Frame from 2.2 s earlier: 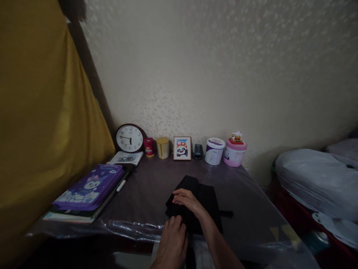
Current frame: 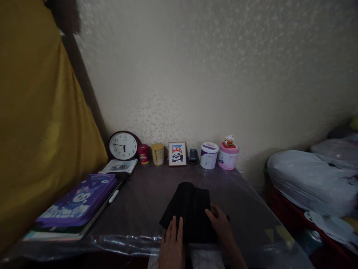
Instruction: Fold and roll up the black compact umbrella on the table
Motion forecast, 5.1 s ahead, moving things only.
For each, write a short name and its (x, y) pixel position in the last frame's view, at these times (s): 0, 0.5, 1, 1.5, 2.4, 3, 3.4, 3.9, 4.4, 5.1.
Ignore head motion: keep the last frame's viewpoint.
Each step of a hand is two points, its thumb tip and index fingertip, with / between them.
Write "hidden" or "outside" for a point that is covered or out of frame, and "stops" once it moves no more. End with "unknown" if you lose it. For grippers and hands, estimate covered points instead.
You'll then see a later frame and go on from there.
left hand: (176, 243)/(181, 219) (176, 241)/(182, 222) (176, 242)/(178, 225) (190, 236)/(196, 220) (181, 240)/(187, 219) (184, 238)/(188, 220) (184, 240)/(187, 219) (183, 243)/(188, 221) (179, 244)/(188, 221) (175, 246)/(187, 221)
right hand: (208, 209)/(208, 205) (188, 193)/(189, 188) (173, 198)/(176, 191) (173, 198)/(176, 191) (180, 207)/(176, 205) (178, 192)/(174, 190) (188, 200)/(182, 204) (202, 210)/(196, 209) (200, 201)/(194, 198) (216, 217)/(212, 215)

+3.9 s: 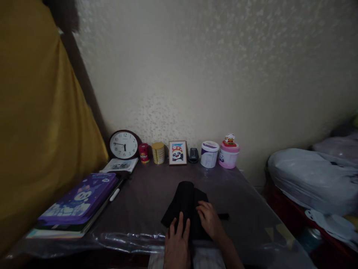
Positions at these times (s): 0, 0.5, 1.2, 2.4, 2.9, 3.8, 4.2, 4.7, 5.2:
left hand: (183, 242)/(189, 219) (179, 242)/(188, 219) (176, 244)/(187, 220) (173, 245)/(184, 218) (177, 245)/(187, 220) (172, 247)/(184, 219) (175, 245)/(185, 219) (176, 245)/(185, 221) (176, 242)/(180, 216)
right hand: (202, 209)/(197, 208) (200, 200)/(194, 197) (217, 215)/(212, 213) (195, 207)/(191, 199) (204, 236)/(197, 234) (209, 202)/(213, 214) (206, 201)/(207, 204) (186, 188)/(189, 184) (178, 190)/(184, 184)

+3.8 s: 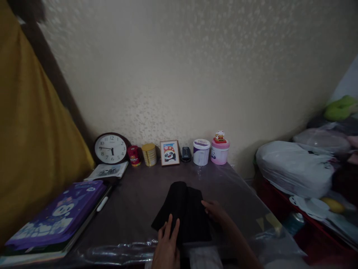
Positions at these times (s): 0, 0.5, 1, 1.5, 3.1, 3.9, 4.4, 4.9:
right hand: (202, 200)/(207, 211) (200, 199)/(200, 202) (179, 188)/(182, 184) (171, 191)/(177, 184) (165, 229)/(158, 229) (172, 205)/(166, 204) (189, 203)/(185, 196) (187, 219)/(183, 213)

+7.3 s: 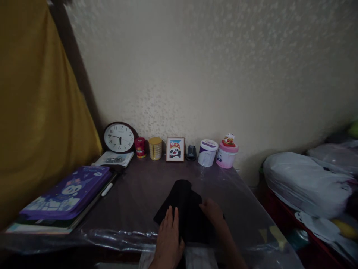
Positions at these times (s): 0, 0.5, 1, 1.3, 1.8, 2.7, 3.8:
left hand: (174, 241)/(176, 209) (175, 241)/(174, 209) (174, 240)/(173, 209) (174, 241)/(174, 209) (174, 239)/(173, 213) (176, 236)/(182, 215) (169, 241)/(172, 214)
right hand: (203, 205)/(203, 207) (202, 201)/(200, 203) (198, 204)/(197, 202) (190, 195)/(191, 191) (176, 193)/(182, 183) (174, 198)/(170, 192) (171, 199)/(165, 199)

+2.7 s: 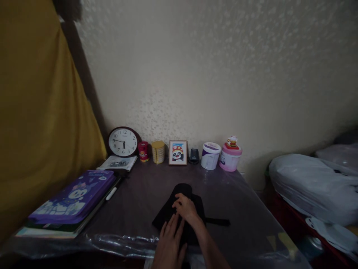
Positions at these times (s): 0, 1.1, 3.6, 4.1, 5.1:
left hand: (180, 242)/(185, 220) (173, 247)/(176, 219) (173, 251)/(167, 215) (170, 251)/(166, 216) (172, 252)/(168, 223)
right hand: (177, 202)/(173, 196) (174, 203)/(168, 204) unknown

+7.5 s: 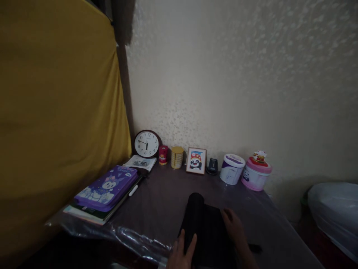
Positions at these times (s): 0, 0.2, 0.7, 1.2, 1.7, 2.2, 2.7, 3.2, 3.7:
left hand: (185, 267)/(192, 235) (184, 268)/(192, 234) outside/(193, 235) outside/(192, 234) (187, 266)/(190, 239) (183, 263)/(188, 241) (183, 260)/(183, 240) (184, 263)/(187, 244) (182, 264)/(183, 235)
right hand: (223, 211)/(220, 209) (225, 224)/(222, 223) (220, 241)/(220, 234) (214, 240)/(215, 231) (191, 225)/(193, 212) (186, 229)/(185, 213) (182, 227)/(182, 212) (178, 236)/(175, 220) (192, 213)/(186, 210)

